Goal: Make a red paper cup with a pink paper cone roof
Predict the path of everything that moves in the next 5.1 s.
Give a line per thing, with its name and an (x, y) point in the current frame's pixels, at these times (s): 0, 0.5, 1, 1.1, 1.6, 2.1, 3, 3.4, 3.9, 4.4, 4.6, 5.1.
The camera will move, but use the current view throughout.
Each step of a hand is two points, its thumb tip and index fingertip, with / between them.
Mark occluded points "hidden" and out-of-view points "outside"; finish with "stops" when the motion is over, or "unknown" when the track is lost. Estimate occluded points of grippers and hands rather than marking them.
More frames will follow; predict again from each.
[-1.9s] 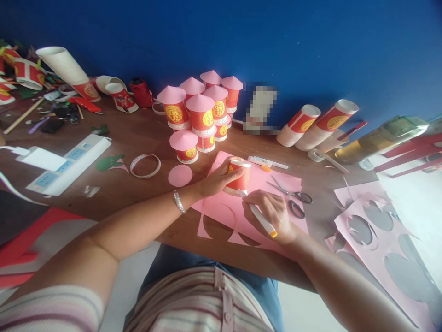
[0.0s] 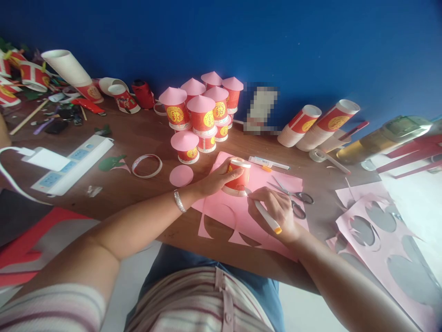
white craft knife with orange end: (265, 215) (264, 216) (264, 216) (264, 216) (262, 217) (261, 219) (263, 224) (265, 223) (266, 216) stops
right hand: (257, 195)/(252, 204) (255, 197)/(251, 206) (257, 198)/(253, 207) (257, 199)/(252, 207) (253, 200)/(250, 209) (252, 202)/(247, 209) (245, 213)/(241, 218) (248, 207)/(245, 212) (252, 199)/(250, 205) stops

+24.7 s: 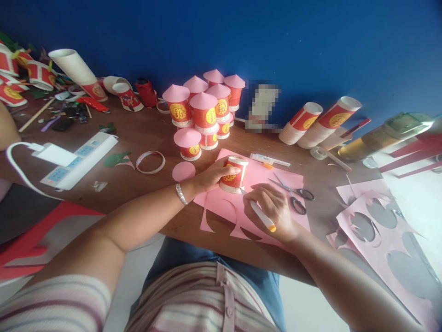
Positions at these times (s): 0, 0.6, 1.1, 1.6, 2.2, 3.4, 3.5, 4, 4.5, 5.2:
white craft knife with orange end: (260, 213) (259, 215) (258, 217) (261, 222) (256, 224) (261, 215) (261, 215) (260, 217) (261, 216) (262, 214)
left hand: (240, 170)/(246, 164) (241, 170)/(247, 164) (242, 171)/(248, 166) (240, 166)/(245, 164) (249, 173)/(245, 170) (245, 170)/(247, 168) stops
right hand: (250, 197)/(247, 206) (248, 199)/(244, 207) (247, 200)/(242, 208) (246, 206)/(242, 214) (239, 210)/(236, 216) (247, 198)/(246, 204) (248, 198)/(246, 204) (246, 203)/(245, 209) (249, 199)/(246, 206) (252, 197)/(247, 204)

